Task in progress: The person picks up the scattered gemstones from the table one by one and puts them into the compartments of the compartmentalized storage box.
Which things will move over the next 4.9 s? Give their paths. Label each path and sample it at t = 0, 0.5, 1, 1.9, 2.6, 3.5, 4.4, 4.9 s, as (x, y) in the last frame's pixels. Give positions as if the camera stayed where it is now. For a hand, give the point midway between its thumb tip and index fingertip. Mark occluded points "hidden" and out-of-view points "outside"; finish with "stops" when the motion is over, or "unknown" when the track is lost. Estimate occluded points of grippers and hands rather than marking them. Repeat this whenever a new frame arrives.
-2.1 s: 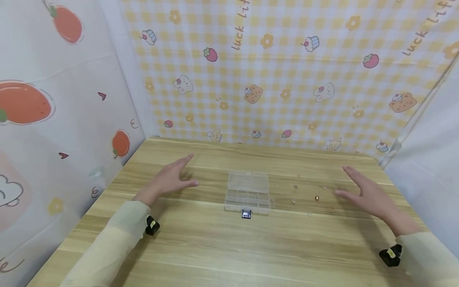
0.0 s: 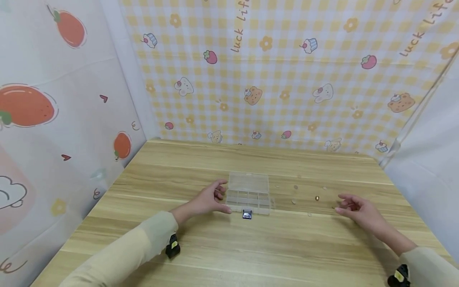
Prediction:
tiny pale gemstone: (333, 207) (333, 207) (333, 207) (333, 208) (333, 208) (333, 208) (321, 198) (295, 193)
right hand: (338, 204) (334, 207) (333, 207) (333, 208) (333, 210) (333, 209) (320, 200) (294, 193)

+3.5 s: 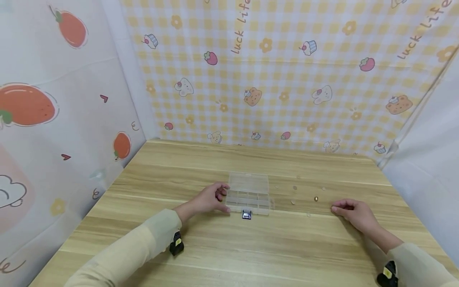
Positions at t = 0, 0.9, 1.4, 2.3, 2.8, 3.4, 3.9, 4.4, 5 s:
tiny pale gemstone: (332, 208) (320, 199) (295, 193) (254, 189) (242, 189) (233, 189) (230, 192) hidden hidden
right hand: (332, 209) (320, 200) (294, 194) (253, 190) (239, 189) (230, 189) (228, 192) stops

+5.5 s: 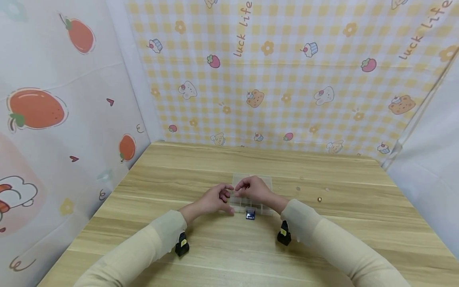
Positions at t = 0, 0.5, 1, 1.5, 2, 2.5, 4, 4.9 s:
right hand: (233, 194) (237, 189) (250, 187) (272, 186) (295, 181) (316, 179) (326, 188) (325, 190)

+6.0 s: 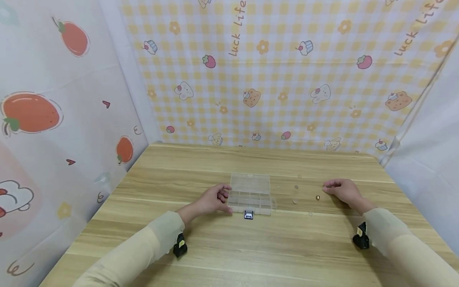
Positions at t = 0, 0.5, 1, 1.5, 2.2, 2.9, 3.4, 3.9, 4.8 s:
small clear gemstone: (323, 188) (319, 183) (309, 177) (295, 177) (271, 181) (254, 186) (246, 187) (243, 191) (241, 196)
right hand: (322, 188) (318, 183) (308, 178) (293, 177) (270, 182) (252, 187) (244, 188) (240, 192) (239, 196)

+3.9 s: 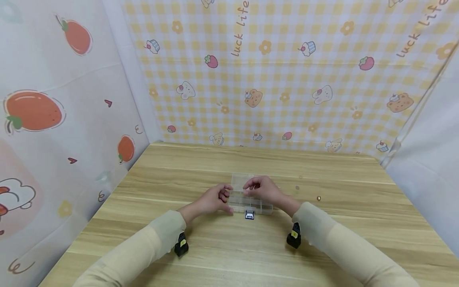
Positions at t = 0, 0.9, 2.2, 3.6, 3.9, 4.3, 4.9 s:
right hand: (241, 193) (240, 197) (244, 195) (285, 187) (295, 186) (308, 189) (317, 195)

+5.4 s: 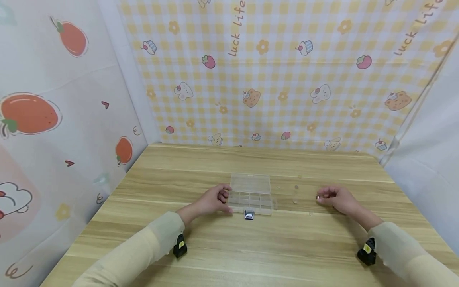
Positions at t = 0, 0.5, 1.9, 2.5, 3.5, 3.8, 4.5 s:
shiny amber gemstone: (318, 197) (318, 198) (317, 197) (312, 195) (291, 189) (285, 188) (268, 186)
right hand: (316, 198) (315, 198) (315, 198) (310, 194) (289, 188) (282, 188) (264, 188)

